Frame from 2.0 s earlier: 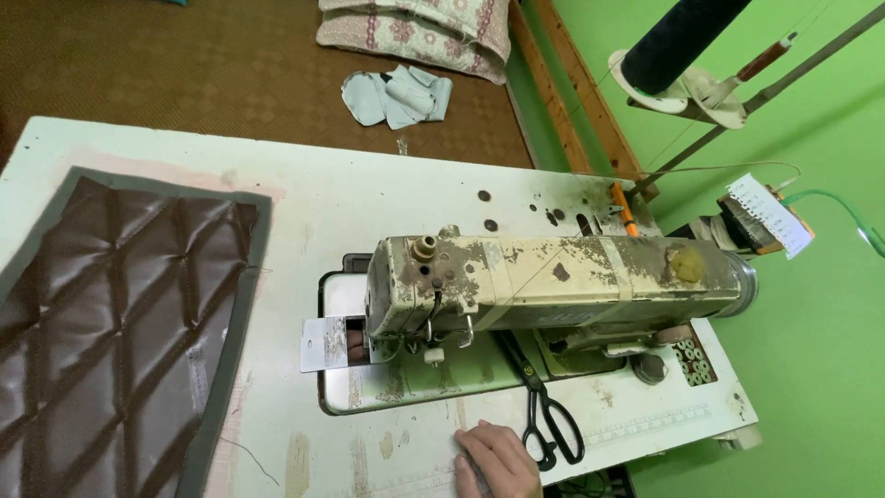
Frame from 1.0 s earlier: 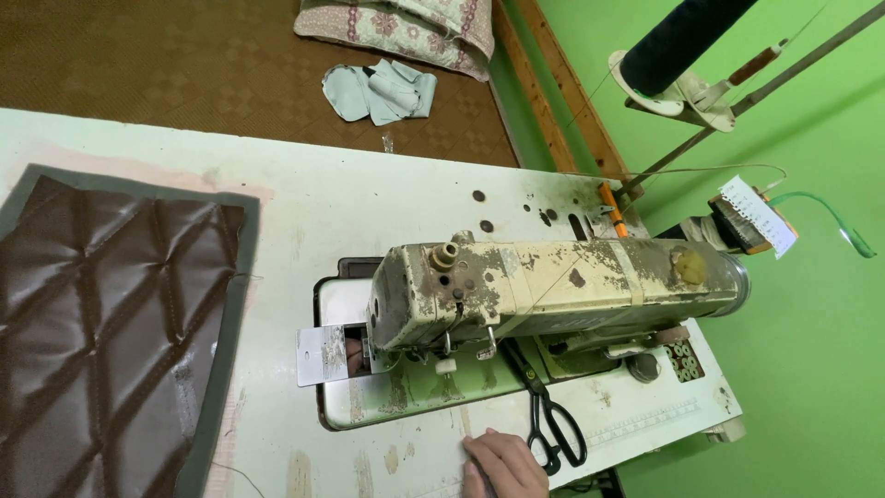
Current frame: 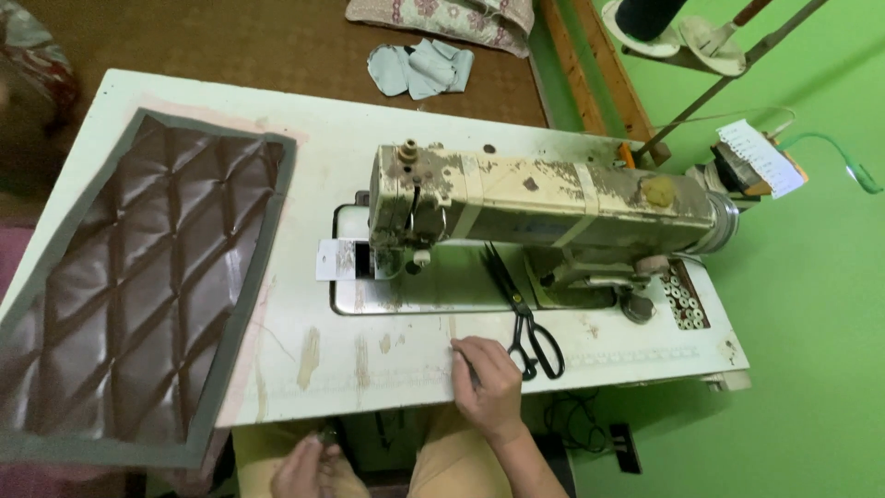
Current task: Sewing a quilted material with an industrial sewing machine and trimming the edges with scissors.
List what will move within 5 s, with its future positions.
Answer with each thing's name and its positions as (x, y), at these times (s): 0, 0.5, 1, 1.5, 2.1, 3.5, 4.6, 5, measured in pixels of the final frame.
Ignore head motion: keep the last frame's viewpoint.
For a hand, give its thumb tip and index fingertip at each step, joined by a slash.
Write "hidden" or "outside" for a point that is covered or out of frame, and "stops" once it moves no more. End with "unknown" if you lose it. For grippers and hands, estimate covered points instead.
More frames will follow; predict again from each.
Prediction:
metal bobbin case: hidden hidden (456, 372) (459, 360) (412, 340) (378, 324) hidden hidden
metal bobbin with brown thread: hidden hidden hidden hidden hidden hidden (443, 338) (417, 343)
empty metal bobbin: hidden hidden (461, 371) (464, 360) (644, 277) hidden hidden hidden
right hand: (457, 355)/(452, 343) (460, 376)/(453, 364) (466, 374)/(461, 354) (471, 362)/(463, 345) (634, 284)/(636, 270) (644, 275)/(646, 269) (448, 345)/(451, 332) (427, 336)/(409, 328)

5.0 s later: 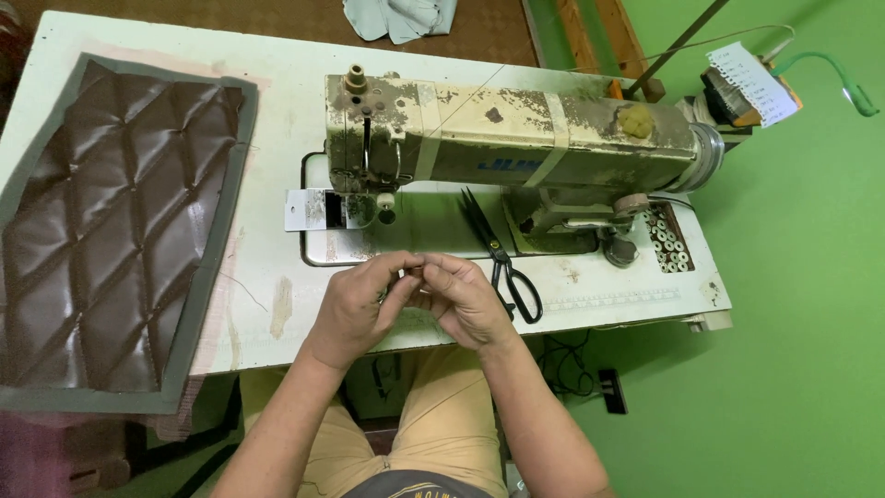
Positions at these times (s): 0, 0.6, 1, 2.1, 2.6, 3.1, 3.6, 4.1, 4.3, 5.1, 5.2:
metal bobbin case: hidden hidden hidden (377, 271) (397, 264) (409, 273) (391, 265) (386, 263) (382, 264) (437, 265) (444, 265)
metal bobbin with brown thread: (412, 271) (414, 266) (402, 266) (437, 281) (421, 270) (431, 261) (422, 260) (414, 257) (408, 261) (559, 326) (567, 329)
left hand: (417, 274)/(422, 260) (412, 273)/(417, 259) (400, 273)/(405, 260) (383, 290)/(400, 254) (394, 268)/(405, 237) (399, 280)/(413, 246) (388, 273)/(402, 251) (380, 270)/(391, 243) (383, 273)/(390, 245) (555, 317)/(560, 309) (560, 319)/(565, 308)
right hand: (423, 267)/(407, 259) (432, 260)/(428, 262) (459, 273)/(454, 280) (434, 291)/(427, 273) (424, 274)/(413, 257) (437, 262)/(424, 251) (428, 263)/(414, 250) (418, 258)/(407, 247) (410, 264)/(403, 251) (569, 330)/(563, 318) (573, 332)/(568, 318)

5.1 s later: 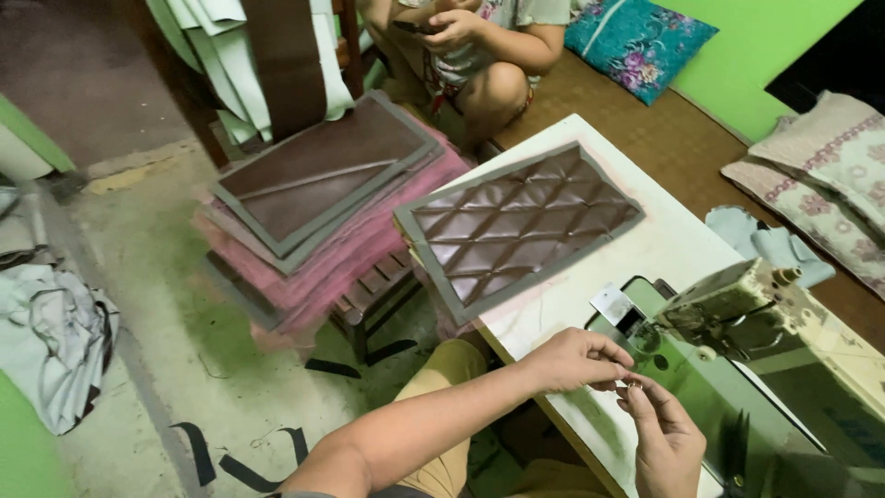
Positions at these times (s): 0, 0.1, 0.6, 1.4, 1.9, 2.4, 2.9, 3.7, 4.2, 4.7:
metal bobbin case: (526, 290) (532, 291) (568, 300) (472, 272) (483, 279) (484, 286) (476, 290) (481, 290) (482, 288) (473, 282)
metal bobbin with brown thread: (626, 385) (634, 389) (579, 348) (482, 276) hidden hidden hidden hidden hidden (478, 283)
left hand: (626, 373)/(631, 367) (632, 376)/(637, 367) (577, 324)/(593, 303) (464, 281)/(471, 247) (481, 287)/(501, 259) (489, 295)/(505, 267) (476, 296)/(493, 266) (486, 299)/(498, 266) (489, 296)/(497, 269) (468, 290)/(483, 267)
right hand: (637, 390)/(631, 377) (641, 394)/(637, 379) (595, 322)/(597, 305) (487, 278)/(477, 268) (491, 271)/(484, 273) (483, 273)/(484, 286) (477, 280)/(474, 278) (487, 279)/(488, 286) (487, 282)/(484, 276) (485, 292)/(481, 279)

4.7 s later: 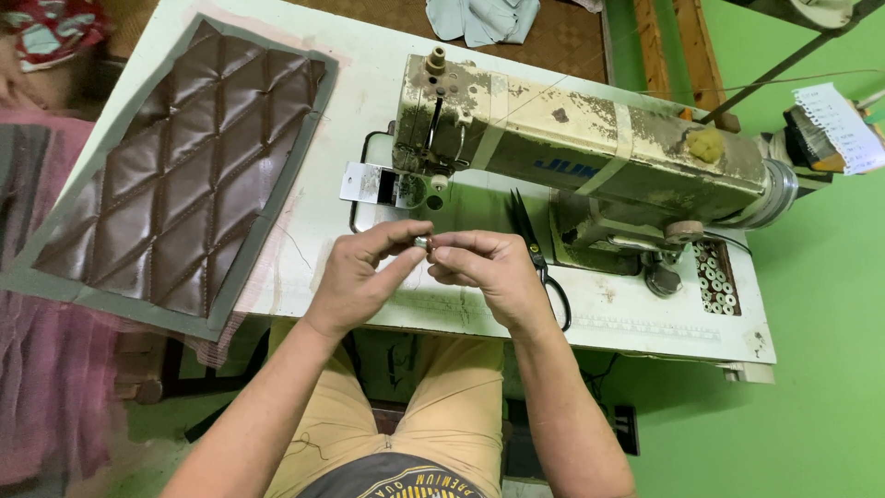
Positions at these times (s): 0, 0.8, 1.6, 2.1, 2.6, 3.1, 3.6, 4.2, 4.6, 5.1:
metal bobbin with brown thread: (430, 245) (438, 248) (434, 254) (418, 254) (435, 271) (452, 289) (457, 286) (453, 284) (453, 274) (442, 276)
left hand: (416, 251)/(430, 227) (424, 258)/(435, 234) (434, 258)/(445, 255) (418, 260)/(419, 251) (418, 259)/(417, 250) (420, 264)/(417, 263) (464, 300)/(466, 269) (465, 291)/(452, 283) (459, 282)/(453, 278) (449, 283)/(446, 270)
right hand: (436, 253)/(434, 240) (436, 255)/(441, 237) (439, 256)/(436, 235) (446, 239)/(444, 240) (455, 231)/(452, 230) (484, 217)/(480, 220) (508, 207)/(501, 208) (743, 147)/(739, 147) unknown

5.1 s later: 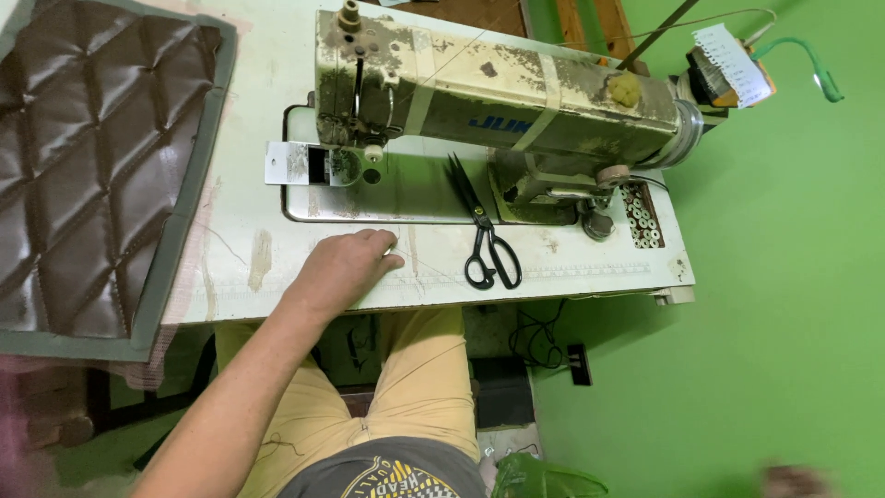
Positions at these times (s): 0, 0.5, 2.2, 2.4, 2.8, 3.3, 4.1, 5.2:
metal bobbin case: hidden hidden hidden hidden (316, 239) (319, 235) (363, 232) (374, 250)
metal bobbin with brown thread: (387, 250) (380, 252) (374, 248) (372, 247) (372, 249) (373, 245) (375, 228) (383, 240)
left hand: (395, 257)/(390, 245) (377, 273)/(371, 231) (387, 254)/(379, 237) (387, 255)/(376, 233) (309, 247)/(327, 225) (314, 249)/(328, 213) (363, 247)/(368, 211) (379, 260)/(367, 233)
right hand: (641, 465)/(641, 471) (475, 328)/(472, 325) (831, 389)/(827, 377) (759, 390)/(748, 393) (415, 266)/(411, 261) (374, 253)/(375, 239) (376, 234)/(379, 224) (389, 248)/(392, 234)

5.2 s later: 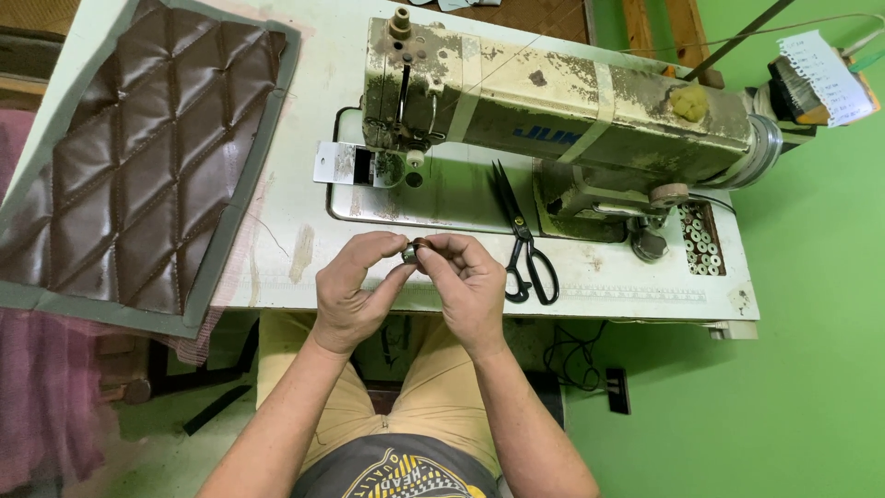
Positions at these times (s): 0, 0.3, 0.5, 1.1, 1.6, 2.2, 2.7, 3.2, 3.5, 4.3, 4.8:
metal bobbin case: (409, 255) (405, 248) (406, 249) (408, 250) (408, 256) (401, 272) (403, 262) (401, 280) (386, 275) (383, 236) (405, 255)
left hand: (413, 265)/(403, 237) (402, 255)/(403, 233) (407, 261)/(406, 231) (406, 257)/(408, 236) (402, 261)/(403, 242) (406, 277)/(409, 264) (401, 265)/(409, 257) (395, 281)/(404, 269) (379, 277)/(385, 266) (386, 244)/(398, 205) (409, 261)/(422, 238)
right hand: (425, 254)/(429, 240) (421, 250)/(425, 237) (422, 251)/(427, 239) (423, 253)/(425, 239) (420, 262)/(411, 250) (430, 270)/(420, 271) (434, 285)/(424, 295) (419, 293)/(410, 300) (420, 309)/(412, 321) (594, 320)/(588, 330) (458, 319)/(454, 305)

